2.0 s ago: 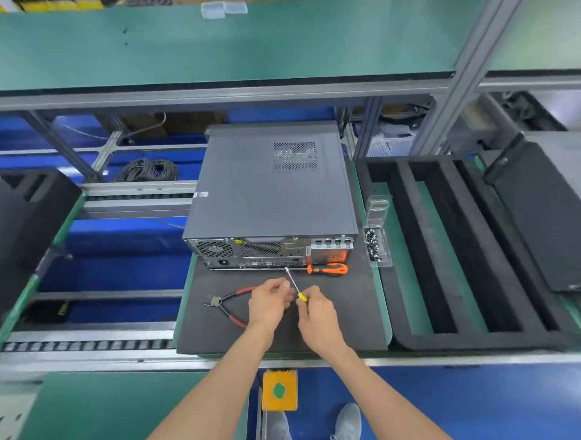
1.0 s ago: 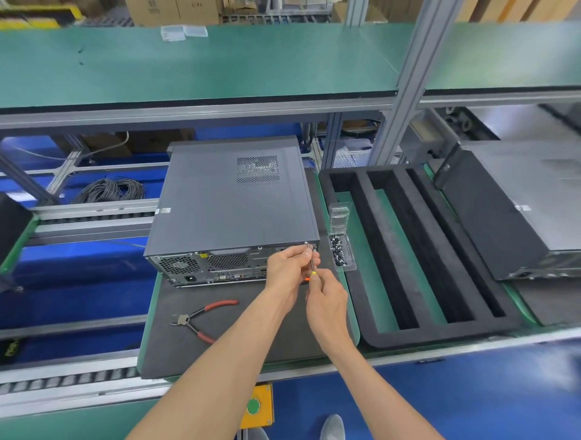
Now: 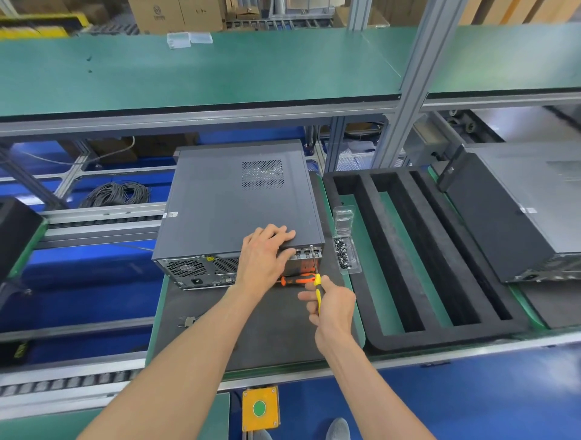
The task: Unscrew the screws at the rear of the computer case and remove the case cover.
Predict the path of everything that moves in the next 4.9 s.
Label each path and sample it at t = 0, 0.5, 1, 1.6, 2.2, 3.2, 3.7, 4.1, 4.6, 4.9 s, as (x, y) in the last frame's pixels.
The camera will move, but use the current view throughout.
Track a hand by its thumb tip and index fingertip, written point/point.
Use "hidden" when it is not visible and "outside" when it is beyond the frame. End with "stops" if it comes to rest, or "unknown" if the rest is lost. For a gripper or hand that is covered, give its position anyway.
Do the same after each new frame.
yellow-handled screwdriver: (318, 281) (317, 288) (318, 278) (317, 289) (318, 281) (318, 282) (319, 284) (302, 286) (212, 298) (201, 298)
left hand: (290, 247)/(290, 229) (291, 246)/(291, 229) (291, 246)/(291, 228) (291, 246)/(291, 229) (291, 245)/(291, 228) (297, 253)/(306, 260) (314, 249)/(317, 253) (261, 270)/(263, 275) (206, 269)/(217, 267) (199, 271)/(209, 267)
right hand: (324, 277)/(309, 285) (317, 275)/(306, 287) (312, 272)/(315, 277) (316, 274)/(312, 282) (323, 274)/(310, 284) (324, 274)/(310, 283) (322, 278)/(308, 288) (305, 285)/(292, 298) (218, 298)/(204, 313) (207, 295)/(194, 313)

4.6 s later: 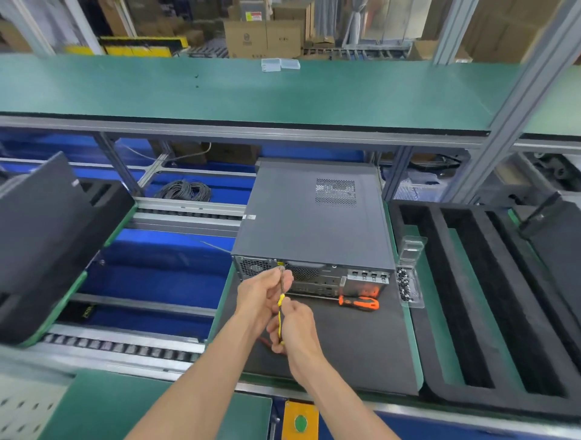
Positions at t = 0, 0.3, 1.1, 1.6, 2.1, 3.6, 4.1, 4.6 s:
yellow-handled screwdriver: (281, 300) (271, 299) (271, 291) (270, 290) (268, 292) stops
left hand: (280, 272)/(289, 273) (274, 272)/(281, 270) (275, 266)/(277, 264) stops
right hand: (287, 302)/(272, 313) (276, 297)/(264, 311) (271, 294)/(256, 301) (268, 294)/(254, 303) (259, 298)/(257, 307) (250, 304)/(256, 314) (258, 307)/(256, 310) (252, 306)/(256, 312)

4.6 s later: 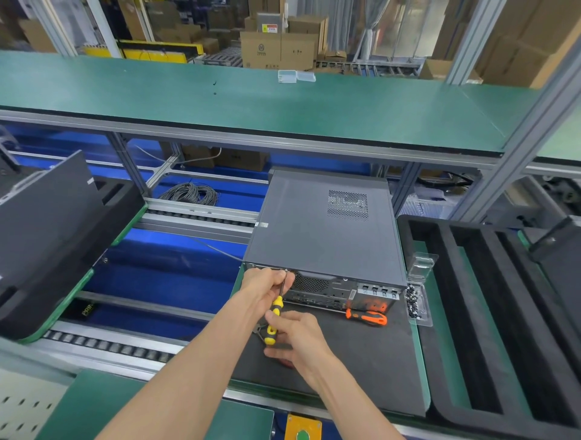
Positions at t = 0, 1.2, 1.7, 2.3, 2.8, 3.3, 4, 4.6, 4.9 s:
yellow-handled screwdriver: (277, 305) (285, 306) (312, 305) (452, 324) (484, 341) (460, 323) (341, 279) (348, 284) (351, 288)
left hand: (283, 279)/(286, 274) (286, 273)/(286, 270) (288, 277)/(292, 287) (410, 319)/(421, 318) (425, 286)/(435, 288) (438, 285)/(438, 288) (319, 258)/(314, 275) (323, 269)/(317, 276) (317, 267)/(308, 275)
right hand: (264, 315)/(266, 321) (267, 315)/(280, 321) (307, 321)/(301, 321) (437, 345)/(450, 346) (471, 358)/(487, 361) (447, 338)/(456, 340) (326, 273)/(323, 284) (319, 276)/(319, 284) (331, 275)/(328, 288)

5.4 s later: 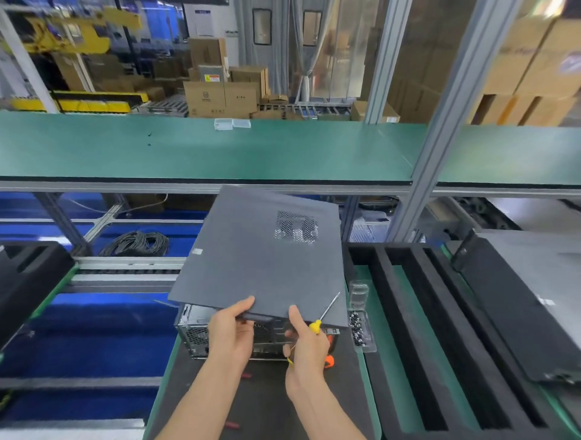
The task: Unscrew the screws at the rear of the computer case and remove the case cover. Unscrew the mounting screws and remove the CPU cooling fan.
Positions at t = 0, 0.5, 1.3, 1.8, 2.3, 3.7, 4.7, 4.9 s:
yellow-handled screwdriver: (316, 326) (411, 314) (519, 370) (526, 377) (536, 355) hidden (307, 246) (298, 234)
gray computer case cover: (268, 254) (350, 252) (465, 299) (499, 302) (514, 297) (461, 270) stops
translucent plastic air cushion: hidden (248, 280) (248, 280) (248, 280) (248, 280) (260, 281) (264, 237) (260, 232)
left hand: (255, 299)/(250, 291) (312, 230)/(308, 224) (452, 274)/(450, 265) (507, 276)/(495, 268) (476, 276)/(460, 269) (269, 267)/(261, 275) (272, 224)/(263, 218) (270, 217)/(246, 217)
right hand: (290, 308)/(292, 323) (386, 297)/(382, 300) (486, 344)/(488, 354) (533, 354)/(518, 356) (564, 340)/(518, 334) (280, 303)/(288, 287) (283, 246)/(293, 241) (279, 231)/(285, 236)

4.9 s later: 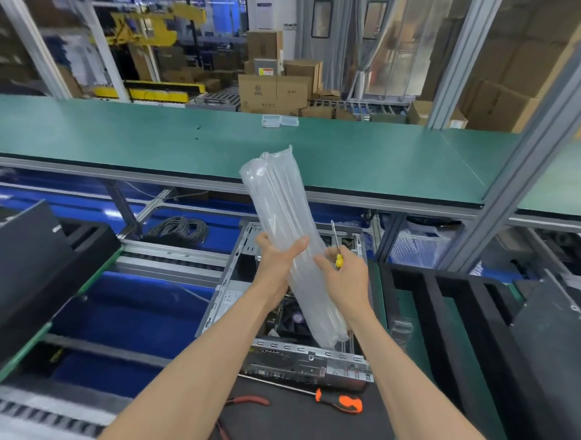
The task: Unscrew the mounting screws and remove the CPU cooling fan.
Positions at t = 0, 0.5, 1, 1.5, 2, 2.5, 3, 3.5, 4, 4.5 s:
yellow-handled screwdriver: (339, 259) (274, 276) (160, 390) outside outside (279, 301) (347, 278) (346, 273) (343, 280) (336, 286)
translucent plastic air cushion: (295, 249) (229, 300) outside outside outside hidden hidden hidden hidden hidden
left hand: (309, 238)/(282, 231) (217, 270)/(199, 261) outside outside outside/(61, 434) (255, 274)/(261, 276) (310, 277)/(315, 282) (327, 322)/(317, 302) (310, 288)/(296, 278) (304, 301)/(320, 304)
right hand: (317, 254)/(323, 259) (251, 280)/(265, 288) (151, 409)/(150, 417) outside outside (270, 308)/(261, 295) (336, 279)/(341, 277) (343, 280)/(343, 273) (336, 284)/(340, 279) (332, 289)/(333, 283)

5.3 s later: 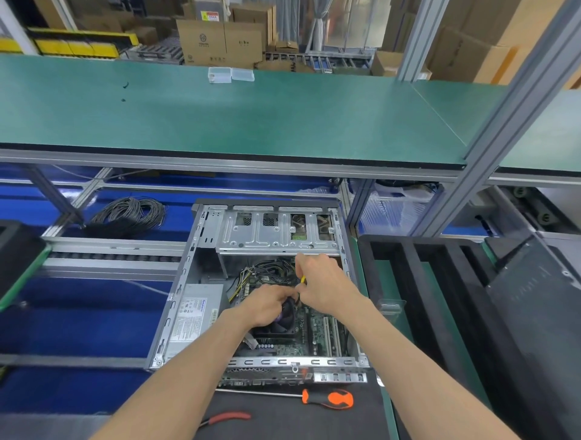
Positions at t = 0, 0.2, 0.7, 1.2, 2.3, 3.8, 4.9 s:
yellow-handled screwdriver: (302, 279) hidden hidden hidden (292, 285) (300, 286) hidden
left hand: (271, 303)/(296, 297) (270, 303)/(285, 308) (269, 307)/(280, 308) (271, 304)/(278, 309) (271, 305)/(288, 300) (273, 302)/(295, 296) (301, 319)/(291, 311)
right hand: (303, 281)/(302, 272) (294, 279)/(299, 275) (295, 278)/(300, 277) (292, 293)/(290, 287) (300, 282)/(285, 284) (291, 270)/(307, 275) (298, 295)/(293, 294)

